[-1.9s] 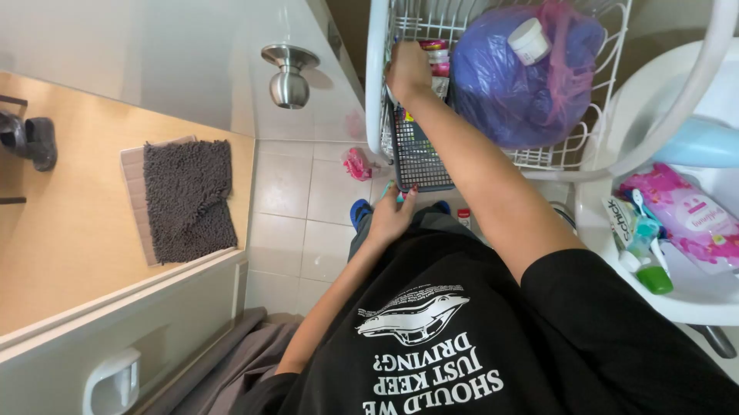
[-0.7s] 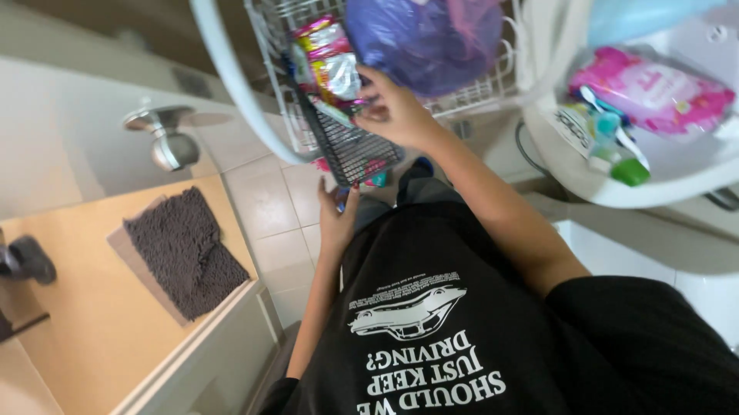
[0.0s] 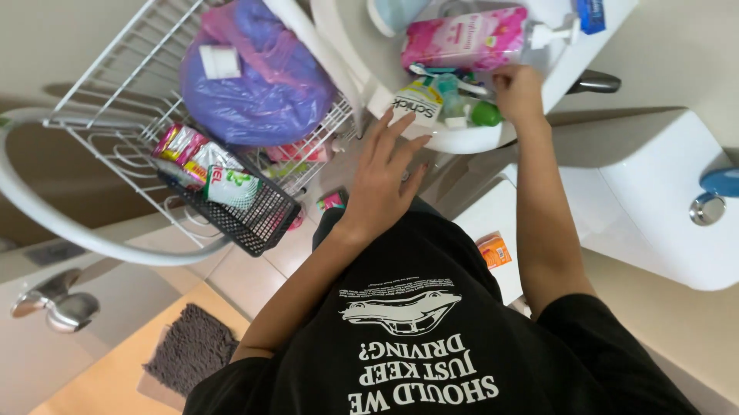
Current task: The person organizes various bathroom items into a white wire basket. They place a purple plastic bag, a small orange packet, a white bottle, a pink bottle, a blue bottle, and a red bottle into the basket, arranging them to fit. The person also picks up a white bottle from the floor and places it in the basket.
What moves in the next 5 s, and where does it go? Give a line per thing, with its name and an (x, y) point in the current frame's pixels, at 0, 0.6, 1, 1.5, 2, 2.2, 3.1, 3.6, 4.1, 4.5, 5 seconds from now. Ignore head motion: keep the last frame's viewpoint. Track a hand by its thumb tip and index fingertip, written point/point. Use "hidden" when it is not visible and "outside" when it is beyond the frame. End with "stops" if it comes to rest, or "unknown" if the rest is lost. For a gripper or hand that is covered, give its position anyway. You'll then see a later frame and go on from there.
blue and green detergent sachets bunch: hidden hidden hidden (477, 76) (527, 66) (537, 34) (265, 185) (221, 152) (221, 151) (210, 156) (206, 161)
green and white Ariel sachet: (232, 187) (232, 187) (232, 187) (232, 187) (232, 187) (232, 187) (232, 187) (224, 182) (223, 178) (224, 179) (204, 199)
left hand: (420, 169)/(425, 139) (403, 175)/(405, 148) (375, 178)/(372, 154) (368, 185)/(364, 162) (362, 186)/(362, 166) (367, 174)/(369, 153) (267, 203)/(269, 190) (259, 205)/(253, 196) (280, 195)/(254, 185) (281, 188)/(248, 183) (252, 186)/(219, 189)
right hand: (499, 78)/(494, 72) (481, 89)/(481, 81) (478, 80)/(481, 79) (496, 71)/(499, 70) (567, 40)/(561, 38) (572, 18)/(572, 20) (263, 186)/(258, 177) (217, 146)/(215, 137) (218, 145)/(214, 139) (209, 149)/(206, 147) (208, 153)/(209, 152)

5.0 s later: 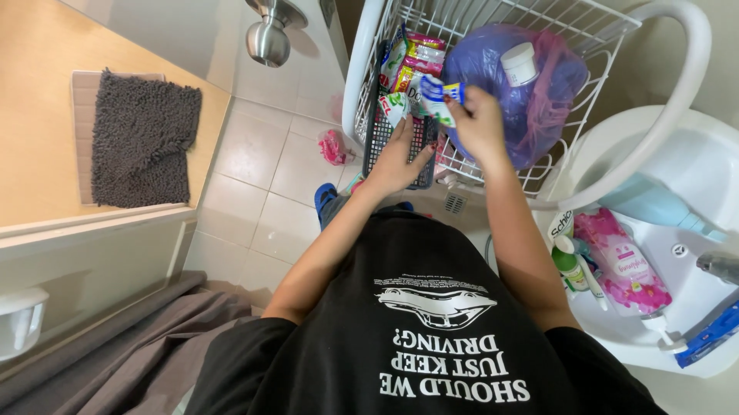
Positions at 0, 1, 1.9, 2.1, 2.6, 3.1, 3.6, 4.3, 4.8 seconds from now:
blue and green detergent sachets bunch: (438, 99) (384, 70) (401, 81) (402, 79) (410, 82) (394, 66) (408, 105) (398, 86) (399, 80)
green and white Ariel sachet: (394, 107) hidden (383, 77) (386, 73) (396, 80) hidden hidden hidden hidden
left hand: (431, 149)/(407, 116) (398, 157)/(383, 122) (402, 124)/(377, 92) (403, 121)/(377, 86) (397, 142)/(399, 105) (413, 123)/(398, 85) (399, 122)/(394, 116) (384, 115)/(365, 84) (391, 151)/(389, 117)
right hand: (448, 100)/(447, 98) (378, 83)/(391, 68) (434, 158)/(430, 150) (467, 159)/(465, 148) (476, 188)/(475, 180) (459, 208)/(458, 195) (451, 157)/(453, 143) (395, 102)/(402, 85) (395, 91)/(412, 84)

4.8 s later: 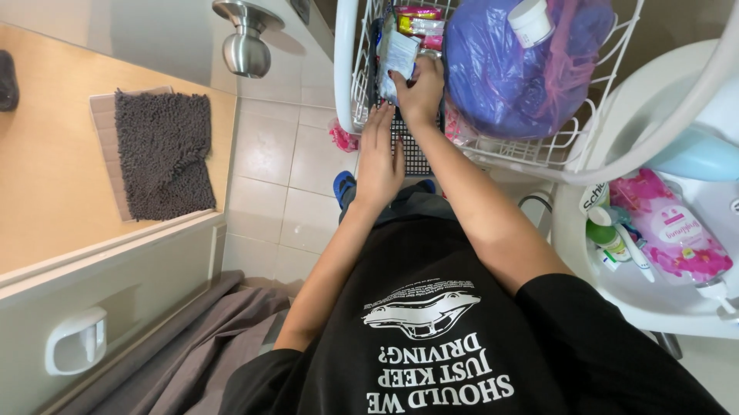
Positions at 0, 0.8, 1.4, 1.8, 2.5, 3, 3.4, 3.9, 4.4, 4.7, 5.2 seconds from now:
blue and green detergent sachets bunch: (398, 60) (384, 46) (388, 46) (387, 42) (387, 49) stops
dark gray mesh tray: (409, 127) (409, 116) (410, 116) (410, 118) (409, 115) (407, 110) (406, 106) (400, 130) stops
left hand: (397, 143)/(390, 108) (398, 153)/(387, 123) (391, 157)/(383, 118) (386, 161)/(382, 117) (384, 165)/(360, 161) (384, 152)/(396, 155) (380, 139)/(391, 142) (360, 160)/(365, 154) (271, 220)/(264, 210) (292, 239)/(288, 229) (334, 249)/(334, 248)
right hand: (396, 73)/(413, 62) (380, 64)/(395, 60) (382, 77)/(392, 76) (382, 73)/(392, 71) (472, 171)/(471, 169) (489, 195)/(480, 194) (483, 217)/(475, 218) (464, 243)/(461, 241) (369, 263)/(376, 259) (364, 272)/(368, 267) (392, 285)/(392, 282)

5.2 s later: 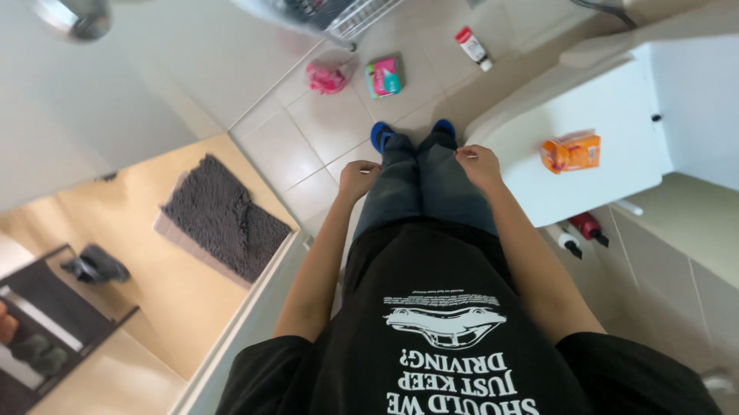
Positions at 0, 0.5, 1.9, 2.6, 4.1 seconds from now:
small orange packet: (572, 152) (572, 152) (374, 86) outside outside
left hand: (377, 169)/(379, 169) (435, 159)/(432, 150) (356, 102)/(350, 65) outside outside
right hand: (458, 154)/(458, 153) (526, 185)/(547, 162) (366, 122)/(364, 44) outside outside

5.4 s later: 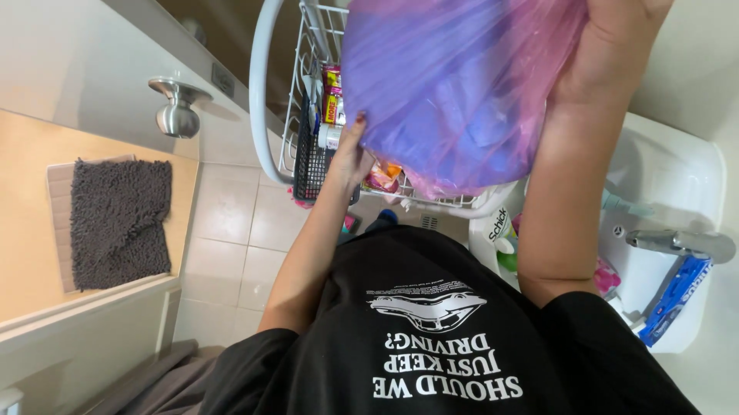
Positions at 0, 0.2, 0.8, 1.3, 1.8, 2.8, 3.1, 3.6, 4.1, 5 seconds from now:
pink-purple plastic bag with blue cloth inside: (453, 92) (444, 102) (362, 146) (423, 145) (354, 150) (343, 160) (326, 166) (397, 147) (414, 155) (334, 211)
left hand: (357, 122)/(374, 106) (333, 108)/(351, 88) (298, 90)/(334, 76) (295, 107)/(331, 98) (317, 139)/(348, 128) (263, 137)/(288, 122) (254, 127)/(280, 107) (213, 121)/(256, 97) (228, 131)/(250, 140) (100, 214)/(169, 174)
right hand: outside outside (437, 129)/(474, 52) (497, 122)/(510, 84) (355, 257)/(330, 196) unknown

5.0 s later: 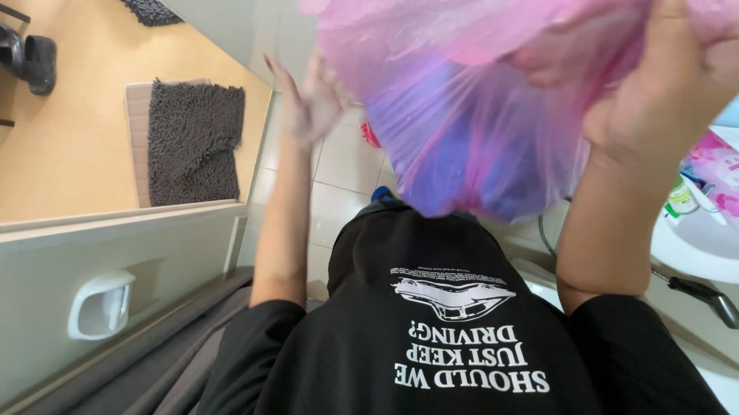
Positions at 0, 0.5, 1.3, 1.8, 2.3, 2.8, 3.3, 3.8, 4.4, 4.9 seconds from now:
pink-purple plastic bag with blue cloth inside: (479, 110) (492, 130) (398, 130) (390, 131) (424, 113) (428, 98) (484, 99) (609, 29) (597, 17) (578, 33)
left hand: (277, 69)/(337, 39) (387, 122)/(393, 109) (365, 116)/(374, 96) (298, 59)/(313, 51) (358, 147)/(369, 115) (387, 128)/(391, 103) (453, 102)/(462, 90) (573, 4)/(586, 4) (531, 17)/(535, 18) (523, 19)/(513, 31)
right hand: outside outside/(711, 36) (403, 181)/(432, 71) (432, 156)/(426, 112) (486, 106)/(470, 88) (526, 128)/(522, 99) (509, 181)/(494, 165) (636, 100)/(624, 86) (630, 71)/(613, 69) (612, 83)/(593, 78)

